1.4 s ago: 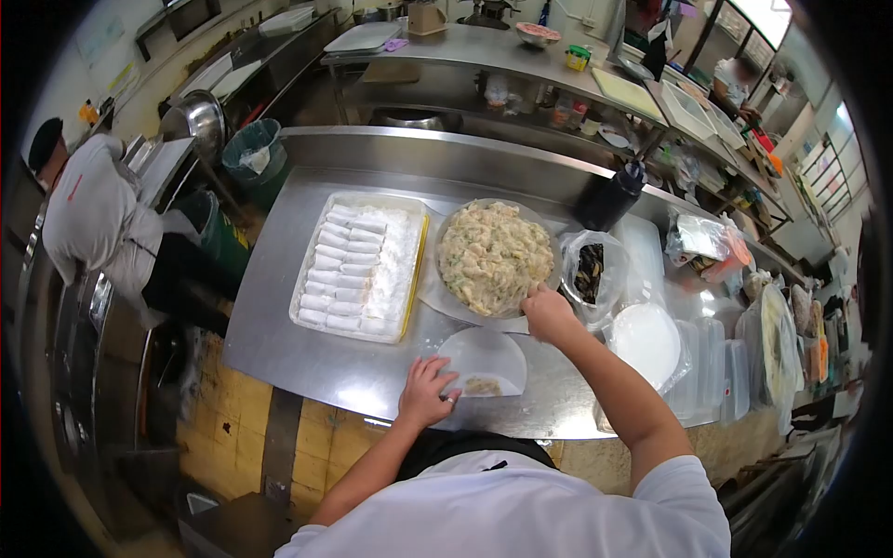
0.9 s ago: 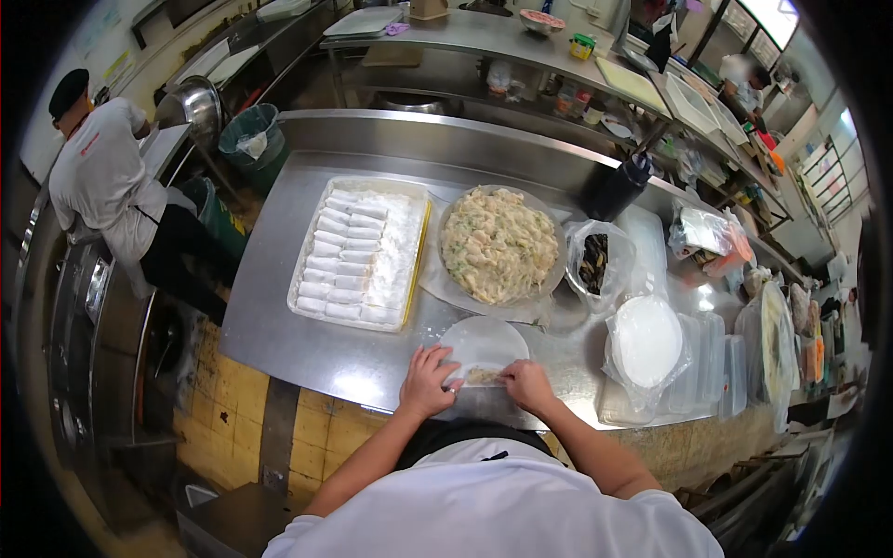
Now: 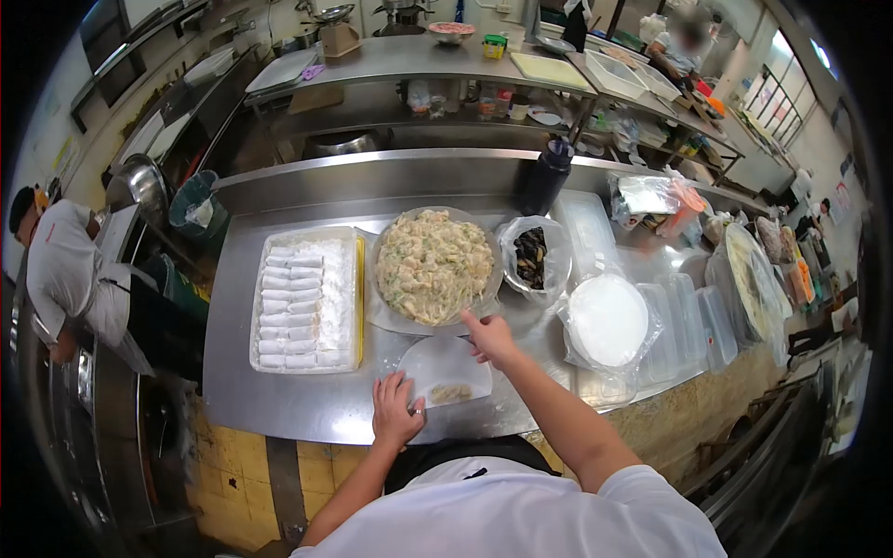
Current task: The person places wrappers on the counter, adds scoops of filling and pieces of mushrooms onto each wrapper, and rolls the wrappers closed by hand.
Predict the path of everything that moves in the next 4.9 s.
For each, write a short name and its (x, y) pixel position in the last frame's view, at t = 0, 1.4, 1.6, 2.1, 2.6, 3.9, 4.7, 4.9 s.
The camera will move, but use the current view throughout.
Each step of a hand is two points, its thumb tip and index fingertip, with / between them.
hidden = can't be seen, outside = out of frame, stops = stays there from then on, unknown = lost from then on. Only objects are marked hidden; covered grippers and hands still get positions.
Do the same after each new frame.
dark mushroom piece: hidden hidden (538, 257) (501, 331) (450, 384) (448, 394) hidden hidden
left hand: (421, 403)/(411, 382) (421, 401)/(411, 381) (422, 400)/(412, 380) (421, 400)/(410, 381) (420, 400)/(409, 381) (413, 401)/(406, 404) (449, 414)/(446, 393) (446, 411)/(443, 381)
right hand: (460, 321)/(476, 326) (543, 256)/(538, 249) (544, 256)/(542, 254) (506, 330)/(507, 326) (452, 386)/(451, 380) (475, 405)/(482, 404) (457, 404)/(455, 397) (458, 407)/(455, 399)

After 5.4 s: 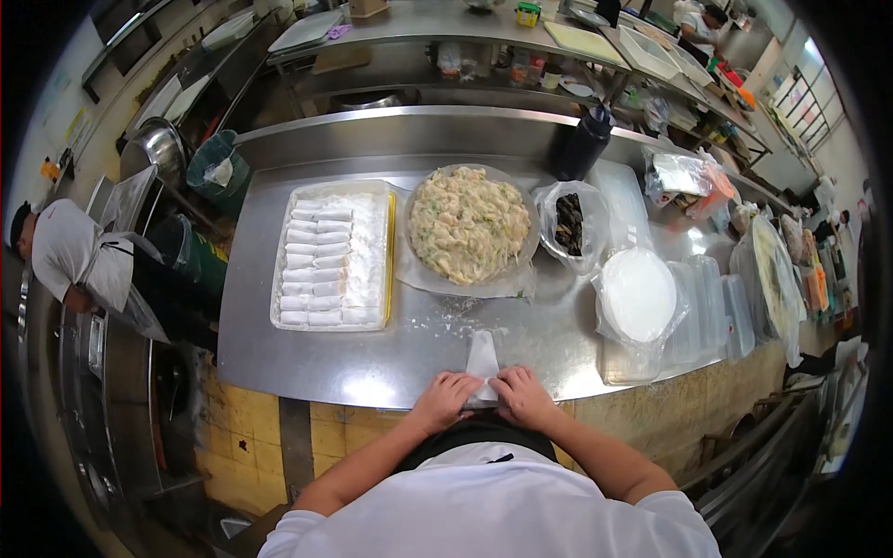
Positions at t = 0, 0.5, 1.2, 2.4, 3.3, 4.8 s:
round translucent wrapper: (483, 368) (482, 374) (484, 366) (487, 368) (486, 367) (358, 208)
left hand: (473, 415)/(481, 381) (479, 398)/(483, 385) (475, 383)/(479, 369) (480, 386)/(485, 367) (481, 380)/(484, 362) (422, 370)/(407, 350)
right hand: (501, 408)/(492, 382) (492, 399)/(490, 385) (492, 388)/(492, 377) (493, 318)/(478, 296) (496, 388)/(488, 366) (353, 216)/(353, 197)

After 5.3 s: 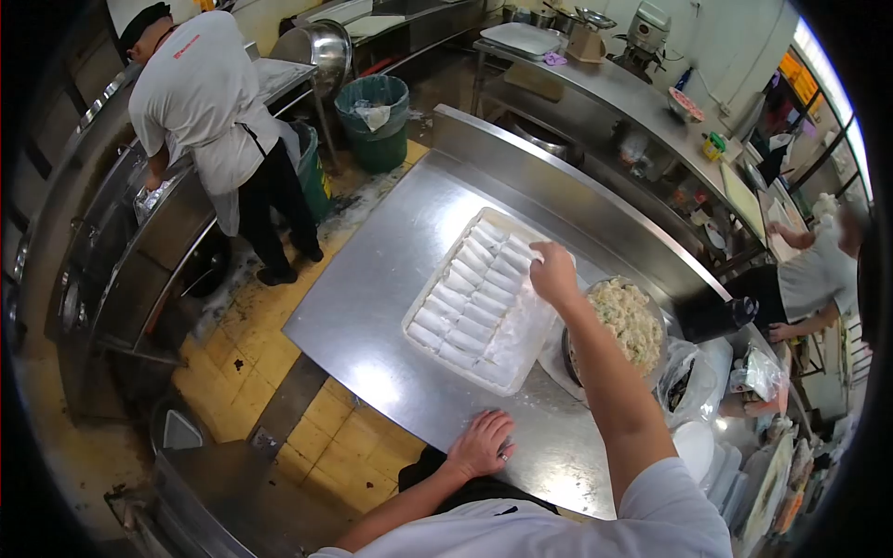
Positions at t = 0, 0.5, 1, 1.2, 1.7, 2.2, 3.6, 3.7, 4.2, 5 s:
round translucent wrapper: (532, 252) (521, 247) (521, 247) (521, 247) (521, 247) (521, 247) (557, 434) (558, 433) (563, 435) (567, 438)
left hand: (512, 446)/(512, 423) (514, 451)/(514, 426) (513, 451)/(515, 428) (514, 450)/(515, 427) (563, 481)/(568, 459) (557, 480)/(565, 461) (534, 463)/(540, 459) (539, 463)/(537, 457) (541, 459)/(529, 456) (537, 463)/(546, 457)
right hand: (536, 260)/(531, 245) (536, 441)/(539, 426) (549, 473)/(553, 460) (562, 480)/(564, 466) (642, 496)/(650, 486) (662, 487)/(667, 485) (565, 484)/(568, 481) (566, 481)/(570, 480) (545, 489)/(561, 469) (629, 438)/(641, 422)

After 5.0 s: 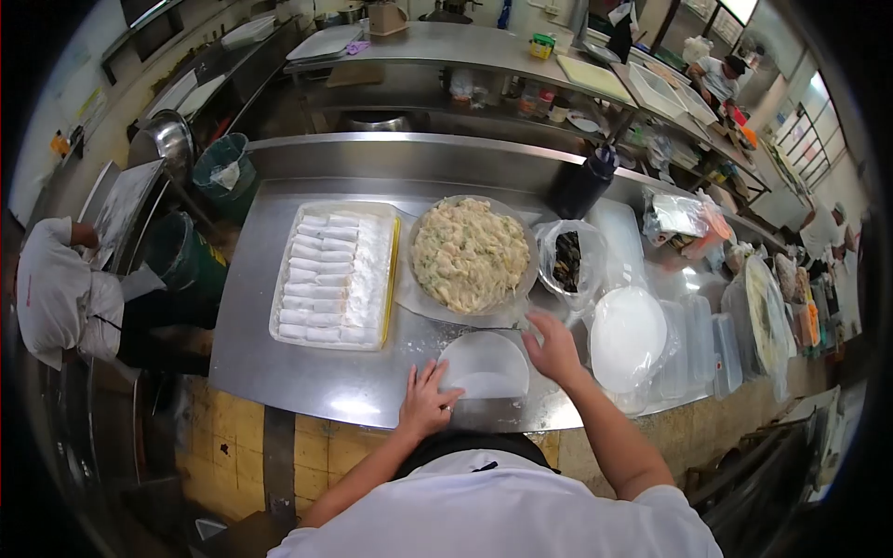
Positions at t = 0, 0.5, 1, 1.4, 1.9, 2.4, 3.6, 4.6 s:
small metal spoon: (505, 328) (477, 299) (475, 299) (494, 322) (474, 391) (490, 380) (496, 331) (505, 327)
scoop of pale filling: hidden hidden (475, 299) (487, 328) (470, 390) (478, 387) stops
right hand: (524, 336)/(528, 315) (483, 307)/(478, 302) (474, 311)/(477, 309) (482, 316)/(480, 323) (477, 393)/(477, 386) (492, 392)/(489, 377) (488, 340)/(507, 322) (566, 274)/(569, 274)

